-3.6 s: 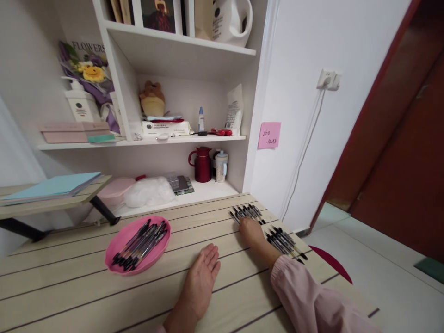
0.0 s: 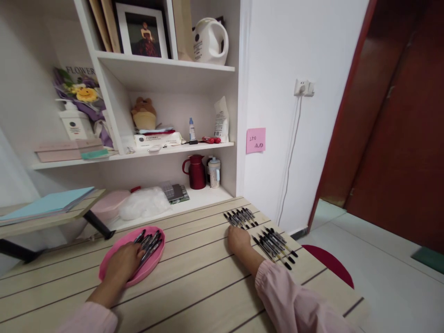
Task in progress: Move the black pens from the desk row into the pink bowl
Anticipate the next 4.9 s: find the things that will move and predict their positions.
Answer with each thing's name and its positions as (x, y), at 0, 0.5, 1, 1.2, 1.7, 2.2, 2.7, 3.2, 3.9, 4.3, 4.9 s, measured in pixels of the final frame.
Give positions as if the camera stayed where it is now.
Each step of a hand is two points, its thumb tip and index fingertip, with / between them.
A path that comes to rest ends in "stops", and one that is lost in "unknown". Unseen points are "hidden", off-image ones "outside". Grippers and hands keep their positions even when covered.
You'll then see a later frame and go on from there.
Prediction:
black pen: hidden (139, 240) (170, 252) (191, 279) (216, 321) (217, 326) (221, 317) (222, 306) (220, 308) stops
black and clear pen cap: hidden (142, 236) (175, 230) (196, 250) (218, 281) (234, 269) (231, 269) hidden hidden hidden (230, 277)
small silver pen tip cone: hidden hidden hidden hidden hidden (222, 280) (222, 276) (225, 266) stops
left hand: (144, 250)/(141, 258) (144, 250)/(140, 257) (167, 249)/(165, 255) (193, 276)/(189, 284) (226, 300)/(223, 310) (227, 308)/(226, 302) (227, 289)/(225, 298) (226, 278)/(229, 286) (223, 281)/(227, 291) stops
right hand: (234, 237)/(231, 232) (232, 233)/(229, 230) (208, 248)/(205, 252) (206, 248)/(200, 257) (217, 260)/(213, 280) (236, 250)/(232, 258) (219, 264)/(224, 273) (225, 257)/(227, 268) (224, 259)/(223, 268) stops

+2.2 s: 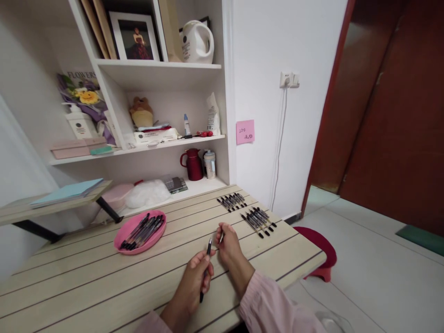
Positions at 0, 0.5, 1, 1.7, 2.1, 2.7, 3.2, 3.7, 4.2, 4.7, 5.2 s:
black pen: (205, 269) (209, 264) (210, 258) (209, 259) (208, 260) (207, 259) (208, 260) (206, 253) (209, 256) (204, 262) (205, 262)
black and clear pen cap: (221, 235) (218, 232) hidden hidden hidden (215, 237) (224, 234) (221, 241) (232, 232) (221, 240) (238, 228)
small silver pen tip cone: (210, 240) (210, 238) (213, 232) (212, 233) (211, 234) (211, 232) (221, 223) (212, 244) (212, 245) stops
left hand: (213, 256)/(214, 256) (214, 246)/(213, 253) (214, 240)/(217, 246) (211, 242)/(215, 250) (211, 241)/(215, 248) (211, 241)/(214, 249) (213, 244)/(217, 250) (207, 240)/(209, 240) (209, 242)/(208, 242) (214, 247)/(212, 248) (214, 246)/(212, 249)
right hand: (223, 221)/(220, 227) (208, 229)/(212, 237) (213, 225)/(215, 234) (212, 226)/(212, 234) (210, 228)/(213, 235) (211, 226)/(210, 234) (223, 220)/(222, 220) (211, 242)/(215, 246) (225, 239)/(226, 240) (210, 244)/(214, 239) (242, 231)/(240, 231)

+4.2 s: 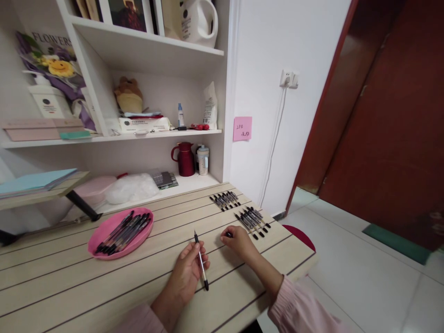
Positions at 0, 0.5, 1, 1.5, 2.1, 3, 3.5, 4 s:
black pen: (201, 261) (196, 269) stops
black and clear pen cap: (228, 235) (217, 244) (232, 229) (236, 232) (239, 225) stops
small silver pen tip cone: (206, 248) (207, 249) (209, 250) (208, 250) (209, 251) (211, 251) (215, 249) (247, 234)
left hand: (202, 246)/(201, 245) (208, 252)/(205, 251) (208, 250)/(205, 253) (208, 250)/(205, 253) (208, 251)/(205, 253) (209, 251)/(205, 254) (208, 250)/(208, 250) (207, 249)/(209, 251)
right hand: (219, 241)/(220, 242) (203, 247)/(207, 241) (236, 232)/(233, 231) (244, 231)/(244, 233) (243, 230)/(244, 230) (216, 253)/(216, 252) (224, 252)/(221, 254) (252, 234)/(250, 239)

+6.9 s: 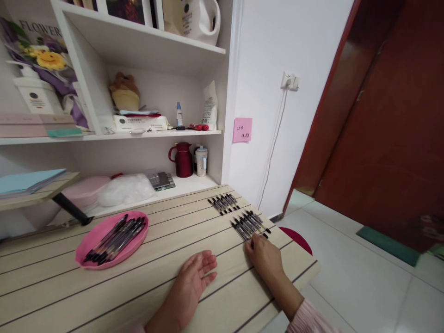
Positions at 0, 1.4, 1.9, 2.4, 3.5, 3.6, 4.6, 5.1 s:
black pen: hidden (116, 226) (118, 222) (187, 275) (192, 274) (192, 275) (183, 273) (183, 274)
black and clear pen cap: hidden (121, 221) (126, 214) (189, 248) (208, 229) (212, 226) (196, 234) (197, 234)
small silver pen tip cone: hidden hidden hidden hidden (201, 244) (201, 243) (186, 239) (187, 241)
left hand: (201, 257)/(208, 253) (118, 237)/(120, 236) (120, 230)/(120, 230) (192, 251)/(195, 252) (199, 264)/(201, 262) (199, 264)/(200, 260) (188, 253)/(191, 255) (188, 253)/(190, 256)
right hand: (250, 243)/(253, 246) (233, 277)/(237, 288) (232, 277)/(236, 288) (184, 228)/(185, 238) (214, 214)/(210, 222) (214, 214)/(212, 220) (185, 233)/(189, 239) (185, 236)/(189, 240)

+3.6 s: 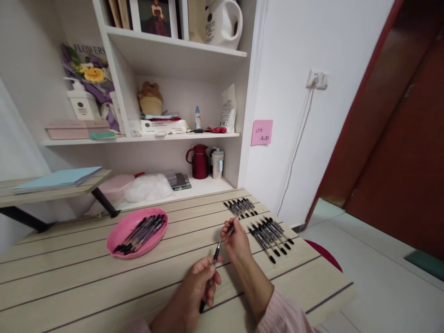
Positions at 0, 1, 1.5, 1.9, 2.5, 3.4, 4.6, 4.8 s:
black pen: (210, 276) (201, 272) (202, 273) (202, 273) (202, 274) (200, 266) stops
black and clear pen cap: (230, 228) (214, 235) (215, 235) (216, 234) (226, 229) (228, 210) (213, 215) (213, 213)
small silver pen tip cone: (219, 244) (205, 239) (205, 241) (207, 241) (213, 226) hidden hidden hidden
left hand: (217, 265)/(218, 262) (206, 253)/(208, 255) (206, 252)/(208, 257) (206, 254)/(209, 257) (207, 256)/(210, 257) (204, 250)/(208, 250) stops
right hand: (233, 217)/(230, 223) (204, 232)/(207, 240) (204, 235)/(207, 240) (204, 235)/(206, 239) (217, 225)/(215, 224) (228, 214)/(226, 214) (220, 217)/(217, 216) (219, 214)/(217, 213)

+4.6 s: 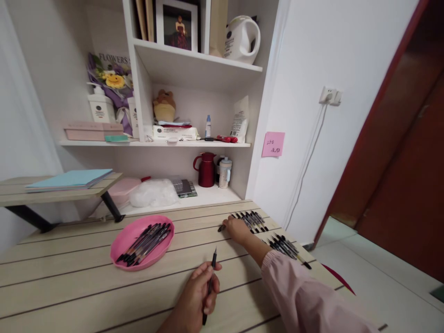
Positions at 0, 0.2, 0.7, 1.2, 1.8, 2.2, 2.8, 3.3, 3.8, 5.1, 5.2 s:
black pen: (210, 286) (210, 286) (209, 287) (210, 286) (210, 287) (210, 288) (210, 288) (210, 288) (210, 288) (234, 229) (236, 229)
black and clear pen cap: (221, 228) (221, 224) (236, 223) (237, 223) (238, 225) (238, 225) (238, 225) (238, 225) (238, 225) hidden hidden
left hand: (214, 267)/(219, 268) (214, 266)/(219, 269) (214, 267)/(219, 268) (214, 267)/(219, 269) (215, 268)/(220, 268) (214, 269)/(220, 269) (214, 268)/(220, 269) (215, 269)/(220, 269) (215, 269)/(220, 270) (203, 259)/(206, 254) (203, 259)/(207, 254)
right hand: (229, 230)/(226, 229) (227, 227)/(225, 225) (239, 228)/(240, 226) (240, 227)/(242, 224) (250, 231)/(247, 232) (248, 233)/(244, 232) (247, 232)/(244, 231) (250, 237)/(246, 237) (247, 232)/(246, 231) (243, 236)/(244, 239) (244, 235)/(245, 238)

